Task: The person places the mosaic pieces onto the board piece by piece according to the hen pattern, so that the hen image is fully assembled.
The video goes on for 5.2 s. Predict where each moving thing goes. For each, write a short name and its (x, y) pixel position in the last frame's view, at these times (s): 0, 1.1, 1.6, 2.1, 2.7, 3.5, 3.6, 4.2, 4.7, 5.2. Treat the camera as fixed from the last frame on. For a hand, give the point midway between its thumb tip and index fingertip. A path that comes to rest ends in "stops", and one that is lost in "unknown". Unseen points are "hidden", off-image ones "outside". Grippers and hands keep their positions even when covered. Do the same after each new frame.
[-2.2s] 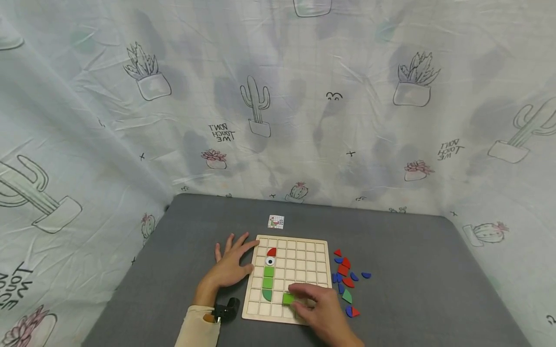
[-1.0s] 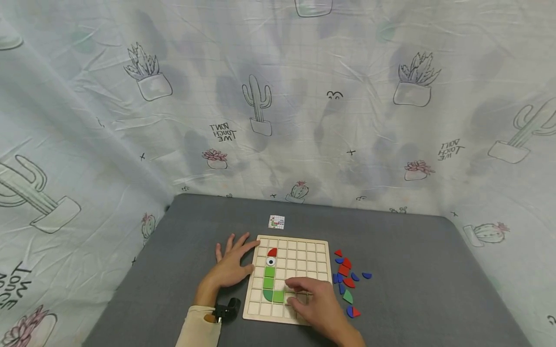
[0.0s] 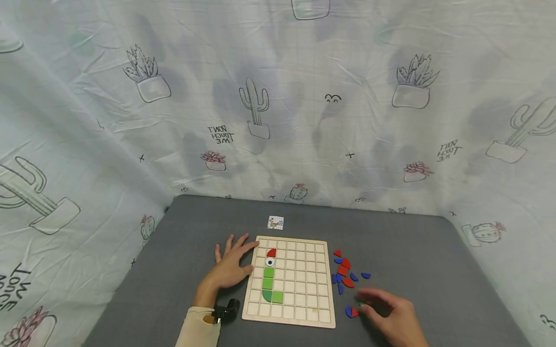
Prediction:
dark green quarter-circle tile: hidden (364, 314) (366, 323) (366, 325) (366, 325) (348, 308) (343, 306) (307, 299) (291, 298) (289, 296)
right hand: (356, 302) (357, 314) (360, 325) (356, 327) (359, 326) (340, 310) (334, 307) (298, 301) (280, 304) (283, 300)

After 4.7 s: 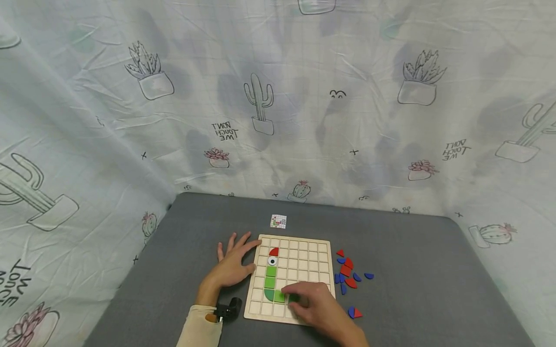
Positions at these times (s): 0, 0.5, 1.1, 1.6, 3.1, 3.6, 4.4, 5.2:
right hand: (282, 303) (285, 300) (282, 301) (291, 301) (387, 303) (379, 284) (368, 274) (367, 275)

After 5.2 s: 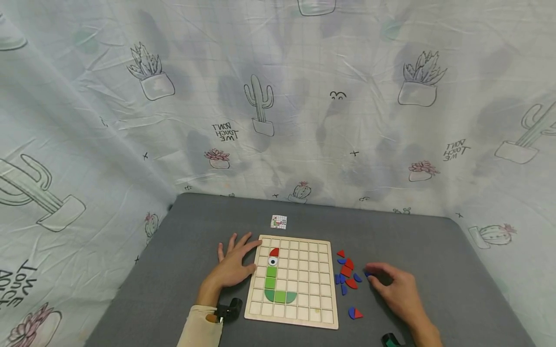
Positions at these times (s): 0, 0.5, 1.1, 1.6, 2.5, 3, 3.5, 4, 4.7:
blue semicircle tile: (368, 274) (363, 273) (333, 272) (311, 274) (303, 276) stops
right hand: (367, 276) (363, 273) (330, 273) (308, 276) (295, 281) (299, 281) (338, 290) (368, 302) (349, 283)

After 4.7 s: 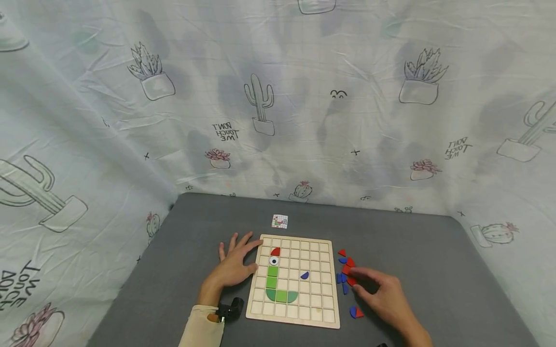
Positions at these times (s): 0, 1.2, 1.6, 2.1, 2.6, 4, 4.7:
red quarter-circle tile: (352, 281) (343, 281) (313, 281) (293, 282) (284, 283) stops
right hand: (350, 282) (343, 283) (313, 283) (291, 284) (279, 286) (314, 291) (366, 290)

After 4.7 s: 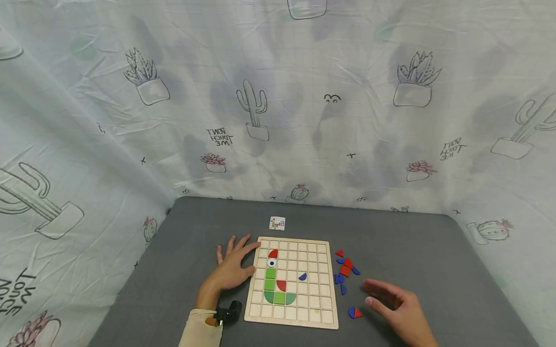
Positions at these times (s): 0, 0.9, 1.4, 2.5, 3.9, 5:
red quarter-circle tile: (348, 263) (349, 264) (355, 276) (361, 289) (357, 283) (311, 285)
right hand: (363, 292) (346, 261) (352, 274) (359, 289) (350, 282) (301, 290)

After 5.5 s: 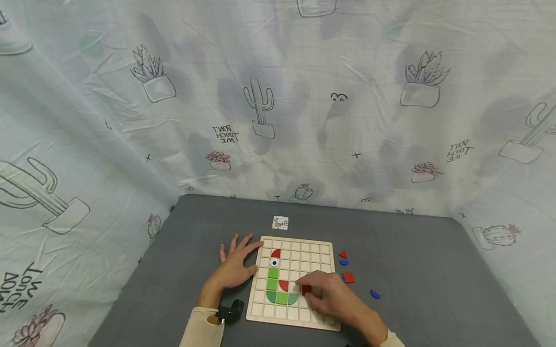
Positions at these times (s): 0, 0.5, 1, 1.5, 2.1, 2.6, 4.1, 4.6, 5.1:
red square tile: (348, 278) (348, 278) (348, 278) (348, 278) (348, 278) (348, 278) (349, 278) (356, 280) (370, 297)
right hand: (298, 294) (298, 290) (302, 291) (346, 292) (374, 291) (359, 281) (348, 279) (356, 282) (369, 297)

